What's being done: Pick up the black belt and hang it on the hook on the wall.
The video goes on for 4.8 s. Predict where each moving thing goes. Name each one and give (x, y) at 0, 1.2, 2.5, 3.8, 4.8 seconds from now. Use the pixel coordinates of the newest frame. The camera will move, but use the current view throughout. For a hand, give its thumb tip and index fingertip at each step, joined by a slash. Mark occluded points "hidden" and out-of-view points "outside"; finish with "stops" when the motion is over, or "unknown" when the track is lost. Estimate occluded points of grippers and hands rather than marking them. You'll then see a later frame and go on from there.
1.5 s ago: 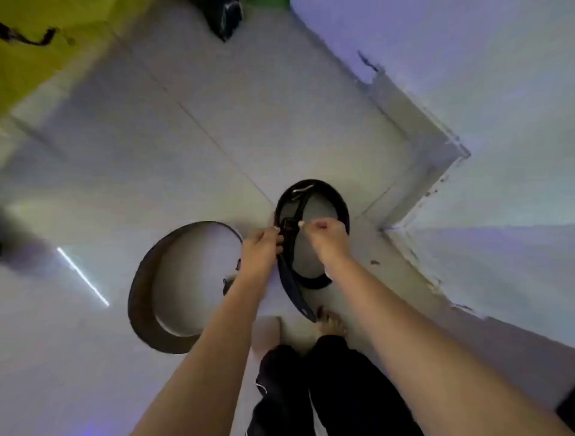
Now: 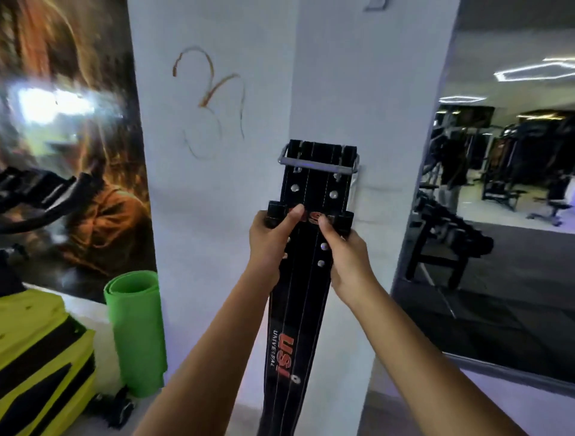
black USI weightlifting belt: (295, 310) (371, 249) (375, 264) (369, 259) (378, 273)
left hand: (305, 207)/(294, 214) (373, 214)/(380, 205) (386, 137)/(396, 154) (391, 54)/(407, 67) outside
right hand: (319, 217)/(316, 221) (433, 44)/(453, 55) (450, 46)/(473, 62) (426, 153)/(411, 147) (416, 82)/(418, 80)

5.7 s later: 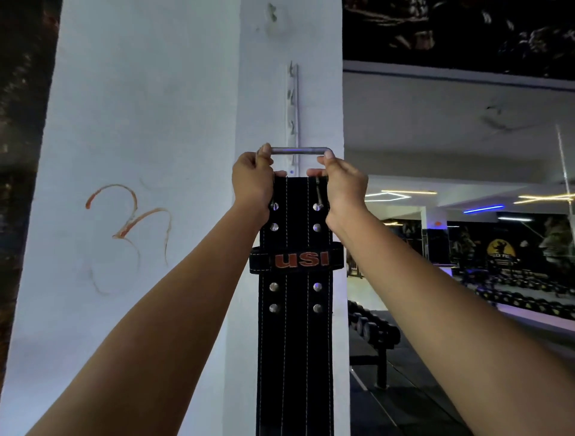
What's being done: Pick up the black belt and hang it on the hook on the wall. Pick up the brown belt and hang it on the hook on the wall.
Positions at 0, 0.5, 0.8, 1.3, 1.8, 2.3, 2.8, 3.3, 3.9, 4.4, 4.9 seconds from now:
black USI weightlifting belt: (295, 324) (294, 274) (292, 270) (291, 281) (297, 334) stops
left hand: (264, 143)/(272, 160) (272, 141)/(277, 153) (272, 149)/(276, 160) (279, 174)/(271, 179) (262, 250)/(252, 247) outside unknown
right hand: (327, 149)/(315, 160) (314, 148)/(309, 155) (313, 158)/(309, 171) (315, 177)/(316, 186) (298, 253)/(301, 251) outside outside unknown

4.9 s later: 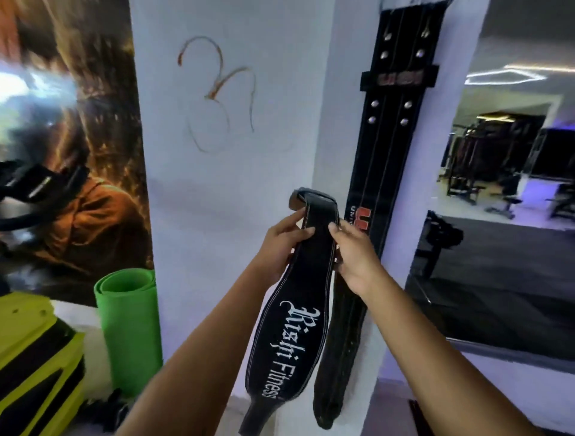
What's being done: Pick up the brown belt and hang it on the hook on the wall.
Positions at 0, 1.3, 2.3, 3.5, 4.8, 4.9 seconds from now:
brown and black Rishi Fitness belt: (292, 328) (444, 287) (433, 299) (428, 314) (418, 319) (417, 317)
left hand: (313, 234)/(313, 211) (402, 256)/(397, 246) (389, 290)/(394, 275) (426, 89)/(441, 80) (413, 146)/(430, 137) (410, 124)/(420, 128)
right hand: (328, 224)/(319, 220) (450, 86)/(457, 75) (463, 83)/(471, 67) (395, 304)/(387, 278) (433, 86)/(426, 97) (427, 99)/(422, 99)

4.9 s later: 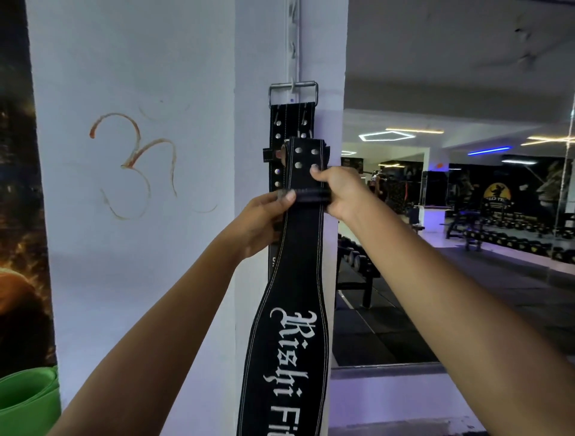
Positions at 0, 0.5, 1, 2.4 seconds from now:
brown and black Rishi Fitness belt: (287, 360) (305, 334) (298, 323) (294, 192)
left hand: (295, 194)/(304, 195) (274, 135)/(282, 143) (270, 126)/(278, 136) (281, 51)/(277, 59)
right hand: (305, 174)/(304, 173) (296, 192)/(300, 181) (299, 163)/(315, 158) (305, 60)/(313, 63)

